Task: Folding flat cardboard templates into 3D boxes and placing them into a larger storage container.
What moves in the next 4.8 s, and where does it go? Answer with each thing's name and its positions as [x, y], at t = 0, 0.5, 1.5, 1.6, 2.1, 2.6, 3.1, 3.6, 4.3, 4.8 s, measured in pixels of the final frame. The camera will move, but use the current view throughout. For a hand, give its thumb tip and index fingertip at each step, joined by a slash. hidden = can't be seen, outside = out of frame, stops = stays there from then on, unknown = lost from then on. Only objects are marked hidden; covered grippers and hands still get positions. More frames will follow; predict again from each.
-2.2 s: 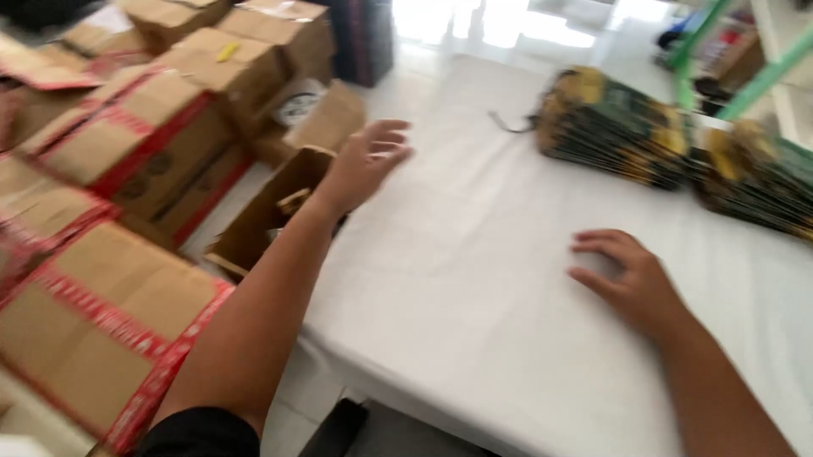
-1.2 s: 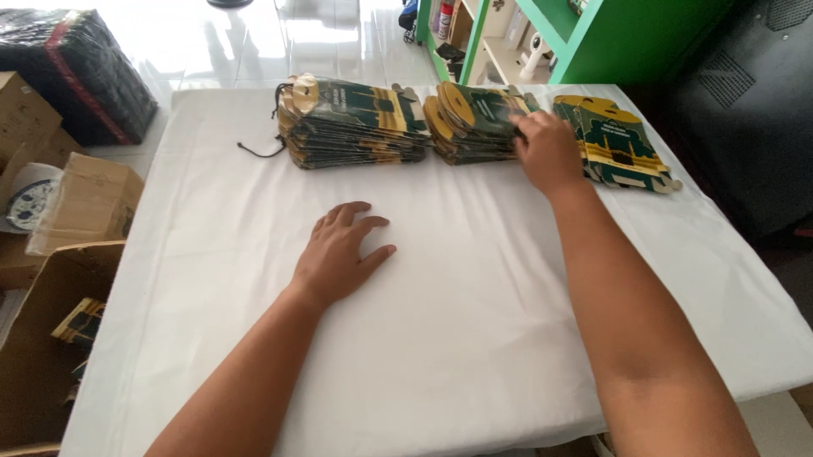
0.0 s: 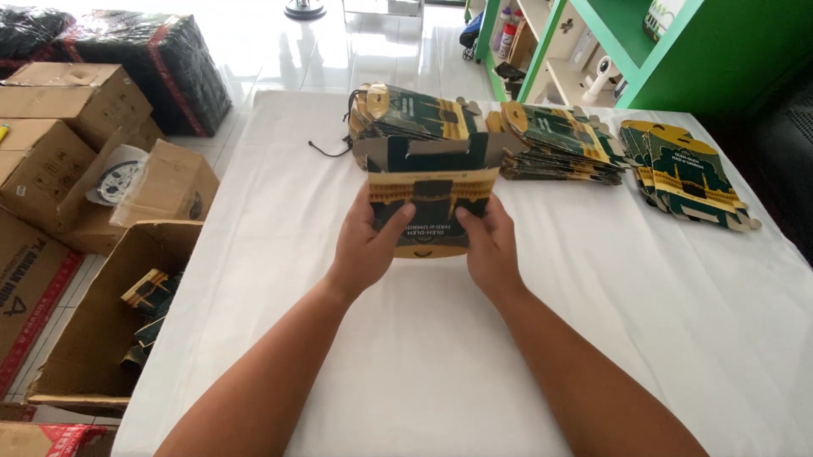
green and gold cardboard gift box: [428, 197] [417, 209] [428, 228] [428, 229] [428, 230] [423, 222] [432, 216] [433, 219] [428, 217] [449, 201]
left hand: [416, 204]/[413, 181] [462, 265]/[400, 161] [439, 272]/[389, 203] [425, 267]/[421, 210] [400, 231]/[414, 216] [390, 201]/[415, 185] [429, 248]/[433, 226] [421, 244]/[426, 235] [414, 258]/[389, 190] [416, 232]/[422, 193]
right hand: [459, 206]/[451, 195] [430, 234]/[421, 163] [451, 235]/[450, 206] [448, 235]/[446, 207] [455, 234]/[447, 220] [457, 262]/[466, 224] [448, 247]/[459, 217] [442, 248]/[448, 224] [417, 271]/[453, 232] [489, 211]/[481, 177]

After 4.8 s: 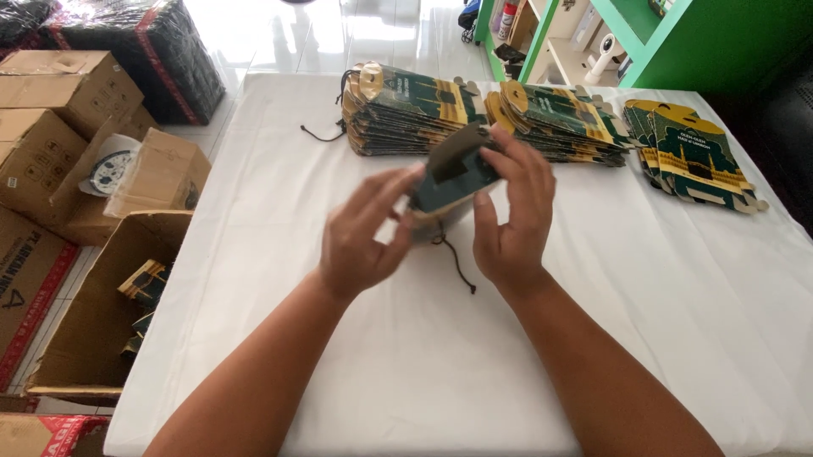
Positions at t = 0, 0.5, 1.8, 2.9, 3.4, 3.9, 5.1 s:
green and gold cardboard gift box: [447, 184] [433, 202] [415, 181] [445, 200] [437, 195] [415, 201] [405, 185]
left hand: [412, 216]/[418, 174] [441, 253]/[436, 219] [429, 227]/[398, 193] [430, 220]/[402, 223] [418, 209]/[389, 211] [418, 212]/[422, 197] [417, 200]/[413, 195]
right hand: [488, 192]/[480, 156] [432, 249]/[428, 220] [432, 277]/[414, 214] [444, 199]/[450, 215] [442, 211]/[442, 185] [428, 215]/[427, 189] [423, 218]/[427, 191]

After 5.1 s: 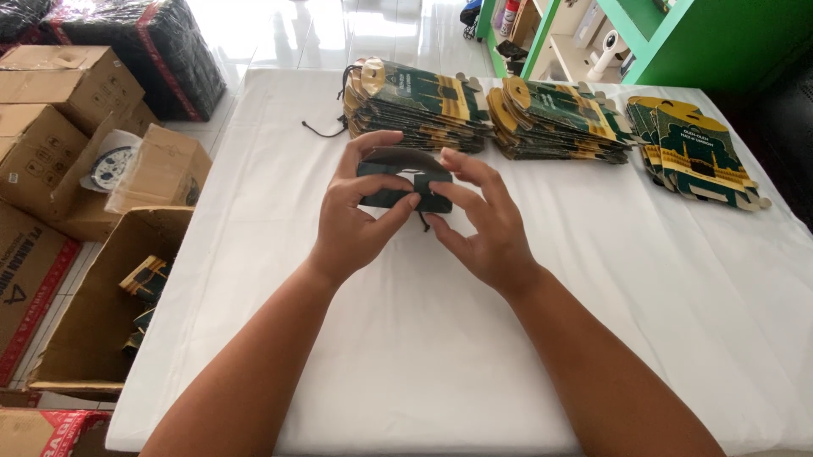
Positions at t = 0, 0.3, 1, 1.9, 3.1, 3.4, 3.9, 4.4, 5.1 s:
green and gold cardboard gift box: [406, 182] [425, 163] [418, 174] [418, 186] [431, 189] [423, 198] [431, 204] [432, 195] [429, 192]
left hand: [419, 197]/[415, 192] [418, 199]/[399, 137] [382, 166]/[362, 132] [432, 235]/[412, 185] [446, 234]/[430, 191] [428, 227]/[406, 151] [428, 261]/[406, 192] [427, 211]/[402, 172] [436, 204]/[393, 140]
right hand: [424, 215]/[428, 187] [457, 186]/[462, 163] [429, 212]/[455, 171] [431, 232]/[430, 214] [406, 229]/[462, 188] [422, 218]/[439, 178] [441, 239]/[463, 194] [436, 231]/[495, 155] [445, 193]/[485, 144]

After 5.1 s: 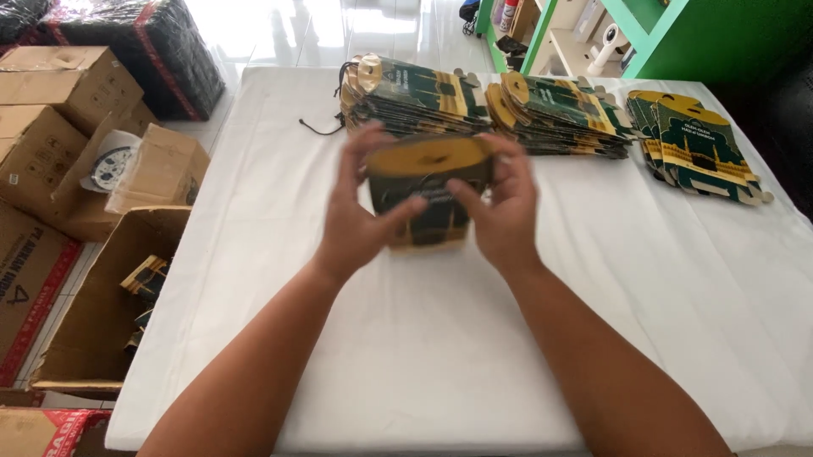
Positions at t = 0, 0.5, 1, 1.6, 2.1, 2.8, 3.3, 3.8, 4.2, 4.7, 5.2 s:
green and gold cardboard gift box: [427, 190] [398, 180] [425, 206] [430, 201] [429, 207] [423, 194] [424, 196] [423, 196] [423, 204] [426, 210] [433, 214]
left hand: [433, 202]/[390, 137] [428, 209]/[356, 120] [446, 245]/[417, 158] [447, 234]/[390, 139] [415, 204]/[413, 193] [405, 193]/[392, 166] [403, 192]/[390, 173] [406, 194]/[394, 172] [409, 195]/[397, 183] [397, 180]/[395, 200] [429, 204]/[425, 195]
right hand: [443, 191]/[483, 141] [443, 185]/[449, 170] [474, 207]/[467, 205] [459, 204]/[472, 191] [453, 192]/[457, 186] [448, 196]/[457, 166] [452, 196]/[463, 166] [448, 198]/[459, 162] [447, 199]/[462, 180] [461, 191]/[466, 210] [440, 201]/[454, 198]

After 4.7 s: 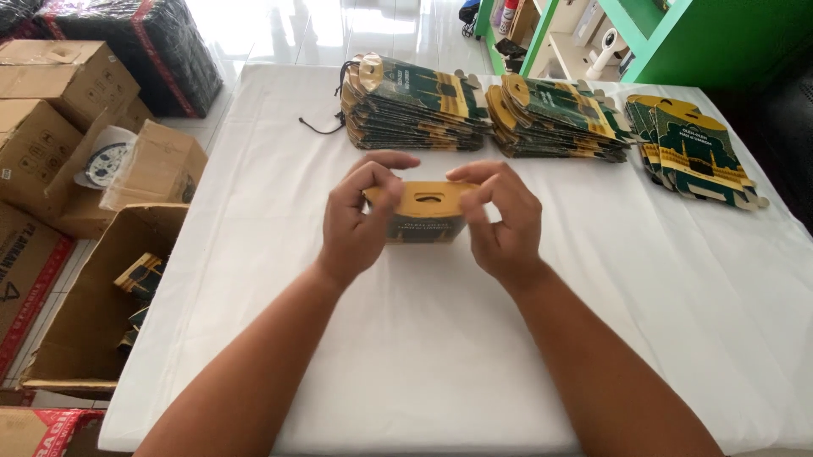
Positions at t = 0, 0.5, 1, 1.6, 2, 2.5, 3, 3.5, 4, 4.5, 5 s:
green and gold cardboard gift box: [427, 209] [433, 214] [431, 213] [253, 167] [2, 233] [134, 319] stops
green and gold cardboard gift box: [560, 105] [560, 105] [560, 105] [560, 105] [560, 105] [560, 105] [560, 105] [558, 102] [603, 93] [424, 175] [415, 187]
left hand: [399, 179]/[396, 199] [430, 203]/[425, 194] [401, 185]/[424, 187] [260, 213]/[249, 195] [2, 235]/outside [320, 171]/[310, 156] [415, 216]/[417, 206] [411, 215]/[415, 205] [404, 193]/[408, 180] [393, 179]/[399, 163] [446, 225]/[374, 132]
right hand: [462, 191]/[466, 210] [441, 200]/[455, 198] [474, 191]/[455, 191] [407, 253]/[409, 223] [415, 260]/[410, 239] [404, 254]/[408, 234] [522, 142]/[526, 131] [586, 137]/[593, 98] [647, 89]/[636, 102] [455, 188]/[454, 169] [428, 216]/[436, 147]

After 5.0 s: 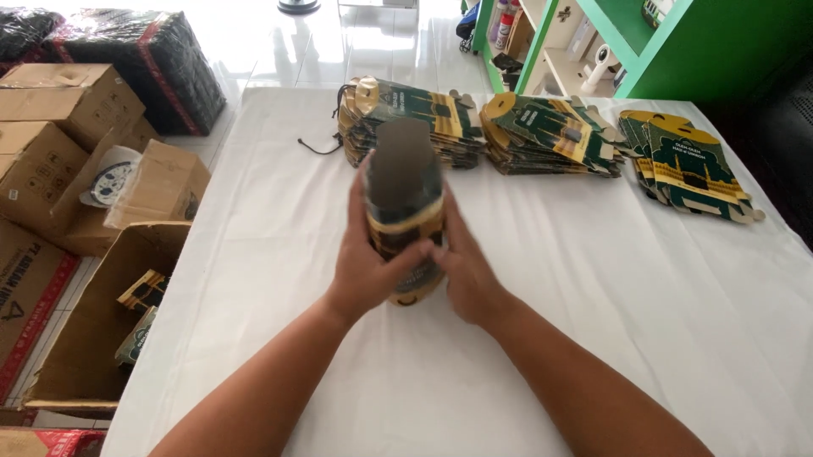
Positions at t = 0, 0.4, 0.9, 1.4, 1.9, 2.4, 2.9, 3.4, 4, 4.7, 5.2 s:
green and gold cardboard gift box: [405, 209] [432, 211] [419, 237] [417, 229] [418, 215] [422, 214] [424, 215] [418, 202] [425, 216] [415, 207] [410, 204]
left hand: [436, 245]/[365, 156] [452, 260]/[374, 161] [395, 244]/[410, 229] [376, 228]/[388, 221] [415, 265]/[423, 225] [407, 250]/[410, 214] [409, 246]/[418, 238] [367, 218]/[353, 153] [432, 271]/[428, 230] [411, 253]/[416, 247] [416, 238]/[392, 213]
right hand: [417, 238]/[426, 170] [441, 243]/[450, 217] [440, 251]/[431, 222] [464, 230]/[454, 216] [405, 269]/[433, 238] [428, 249]/[425, 226] [426, 257]/[444, 237] [450, 226]/[470, 200] [431, 265]/[424, 233] [424, 255]/[432, 243] [417, 309]/[404, 237]

